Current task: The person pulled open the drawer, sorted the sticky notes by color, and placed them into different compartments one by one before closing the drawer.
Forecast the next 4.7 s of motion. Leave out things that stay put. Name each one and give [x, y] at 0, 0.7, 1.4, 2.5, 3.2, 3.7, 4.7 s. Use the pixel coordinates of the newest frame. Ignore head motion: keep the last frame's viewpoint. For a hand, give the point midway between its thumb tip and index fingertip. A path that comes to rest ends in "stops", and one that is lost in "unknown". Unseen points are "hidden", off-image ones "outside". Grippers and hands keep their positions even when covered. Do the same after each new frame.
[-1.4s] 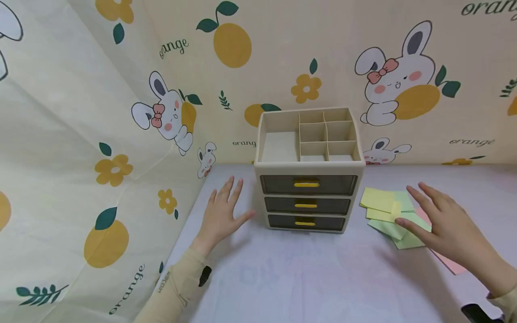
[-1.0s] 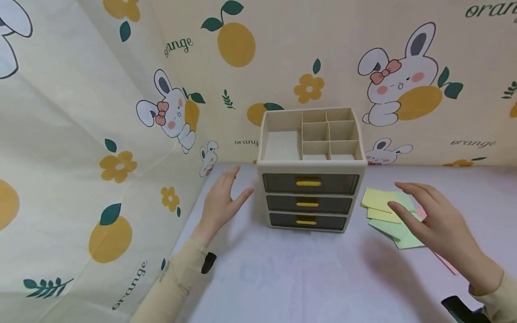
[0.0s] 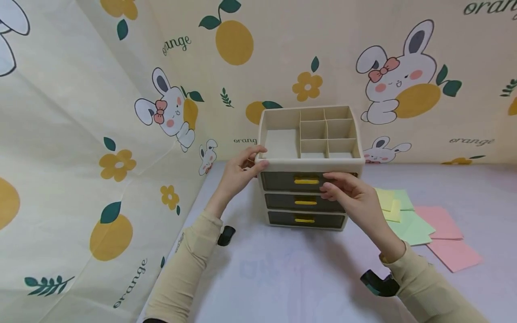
translucent gray drawer with yellow handle: [307, 181] [307, 180] [309, 186] [311, 201] stops
right hand: [329, 182] [318, 180] [319, 192] [325, 227] [326, 228] [373, 218] [397, 184]

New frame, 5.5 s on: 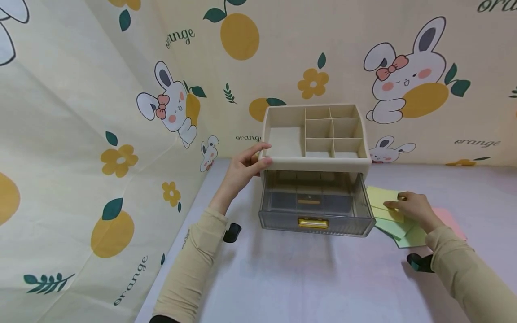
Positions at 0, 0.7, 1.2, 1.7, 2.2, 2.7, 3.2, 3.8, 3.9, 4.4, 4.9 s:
yellow sticky note pad: [382, 198] [379, 194] [390, 193] [413, 179] [415, 161] [373, 161] [334, 174] [321, 199] [321, 202] [318, 207] [318, 207]
right hand: [397, 202] [395, 197] [409, 197] [433, 189] [435, 173] [400, 168] [360, 170] [338, 188] [336, 190] [337, 187] [378, 174]

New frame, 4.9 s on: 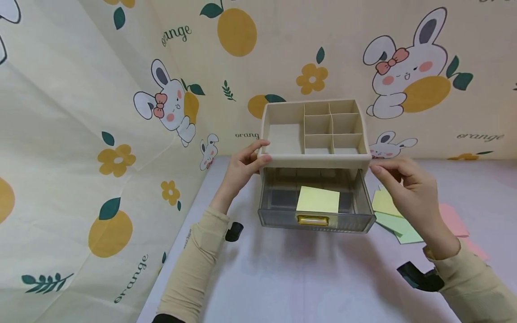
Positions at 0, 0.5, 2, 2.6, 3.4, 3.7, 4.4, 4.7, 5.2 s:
yellow sticky note pad: [386, 204] [386, 204] [395, 202] [410, 186] [386, 158] [351, 158] [301, 188] [301, 196] [295, 203]
right hand: [378, 170] [400, 175] [416, 192] [436, 178] [422, 149] [388, 148] [327, 178] [322, 185] [325, 182]

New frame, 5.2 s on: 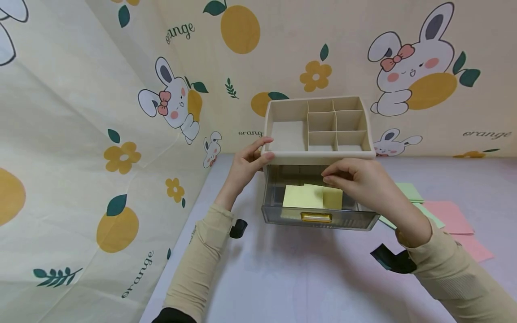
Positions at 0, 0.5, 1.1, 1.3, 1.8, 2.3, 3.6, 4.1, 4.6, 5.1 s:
translucent gray drawer with yellow handle: [318, 197] [318, 197] [318, 197] [318, 197] [319, 196] [316, 186] [316, 174] stops
right hand: [329, 180] [335, 187] [340, 221] [333, 231] [330, 223] [325, 204] [323, 175] [320, 190] [323, 197] [322, 196]

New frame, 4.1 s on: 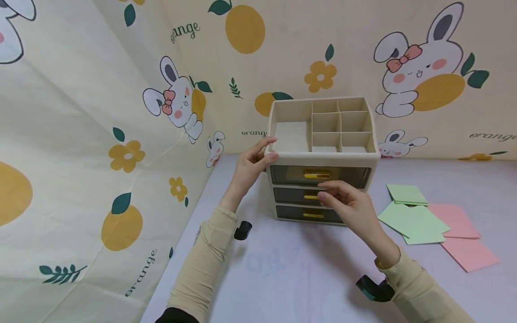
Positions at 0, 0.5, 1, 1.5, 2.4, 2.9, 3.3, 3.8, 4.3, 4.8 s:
translucent gray drawer with yellow handle: [315, 196] [315, 196] [316, 198] [315, 202] [318, 216] [317, 220] stops
right hand: [324, 191] [326, 198] [326, 197] [326, 205] [333, 238] [332, 248] [331, 250] [346, 252] [409, 205] [417, 204]

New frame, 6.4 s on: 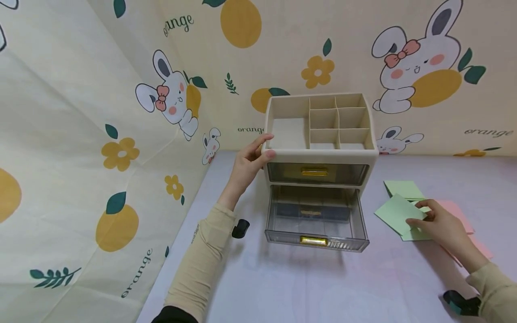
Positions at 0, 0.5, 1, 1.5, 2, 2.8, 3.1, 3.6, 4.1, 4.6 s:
green sticky note pad: [399, 214] [404, 214] [412, 211] [405, 204] [354, 194] [297, 211] [289, 219] [290, 220] stops
right hand: [415, 212] [423, 211] [438, 204] [437, 196] [386, 189] [318, 201] [309, 207] [309, 208] [310, 206] [344, 198]

